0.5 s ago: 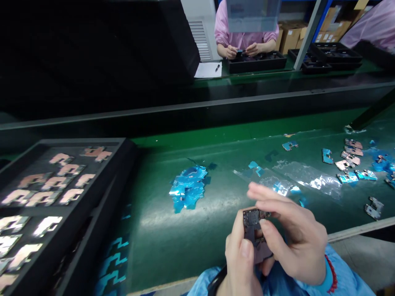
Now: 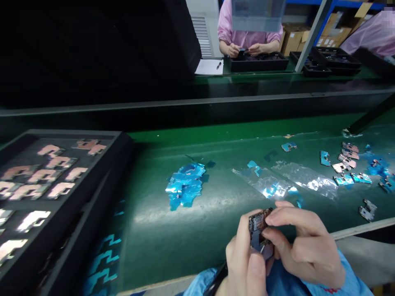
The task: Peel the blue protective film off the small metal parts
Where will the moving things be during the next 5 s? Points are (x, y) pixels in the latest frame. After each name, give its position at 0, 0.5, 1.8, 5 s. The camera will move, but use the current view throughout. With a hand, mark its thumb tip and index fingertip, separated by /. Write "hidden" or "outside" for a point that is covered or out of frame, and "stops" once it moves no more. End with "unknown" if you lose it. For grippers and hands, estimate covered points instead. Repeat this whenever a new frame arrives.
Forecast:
small circuit board with metal shields: (260, 234) (259, 239) hidden (250, 242)
right hand: (272, 236)/(278, 263) (282, 219)/(305, 250) (311, 230)/(299, 219) (267, 234)/(276, 270)

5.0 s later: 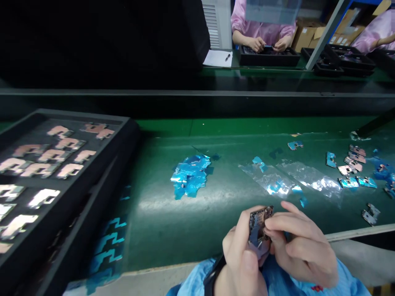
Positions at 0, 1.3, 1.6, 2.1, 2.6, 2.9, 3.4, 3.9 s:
small circuit board with metal shields: (260, 234) (246, 199) (246, 197) (246, 196) (227, 187) (212, 185) (180, 198) (185, 197)
left hand: (248, 248)/(267, 213) (229, 210)/(246, 186) (232, 198)/(256, 187) (229, 196)/(255, 192) (212, 182)/(232, 178) (200, 180)/(216, 177) (162, 201)/(186, 191) (175, 197)/(192, 188)
right hand: (277, 228)/(285, 263) (259, 209)/(246, 208) (256, 208)/(248, 212) (263, 212)/(258, 219) (273, 195)/(271, 201) (272, 176)/(272, 177) (255, 180)/(256, 180) (259, 207)/(257, 211)

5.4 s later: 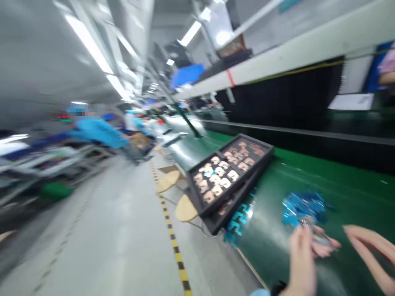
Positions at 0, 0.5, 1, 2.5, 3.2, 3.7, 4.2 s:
small circuit board with metal shields: (316, 234) (334, 249) (359, 269) outside outside outside outside

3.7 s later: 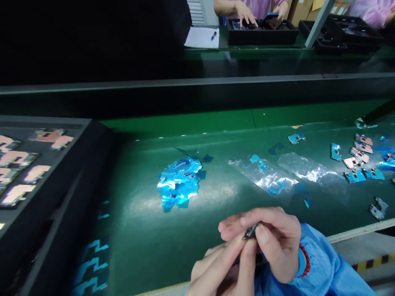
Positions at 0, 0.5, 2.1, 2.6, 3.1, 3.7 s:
small circuit board with metal shields: (251, 233) (247, 227) (250, 199) (251, 197) (252, 195) (250, 201)
right hand: (257, 229)/(242, 226) (257, 223)/(239, 214) (260, 204)/(246, 203) (257, 189)/(249, 188) (276, 203)/(268, 209) (264, 192)/(258, 191)

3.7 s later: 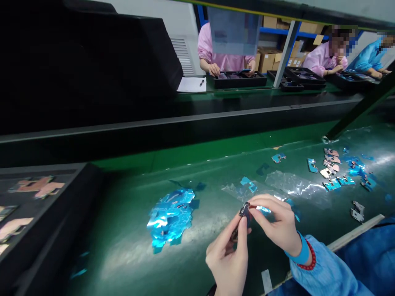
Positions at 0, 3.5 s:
right hand: (254, 209)/(248, 207) (259, 196)/(258, 205)

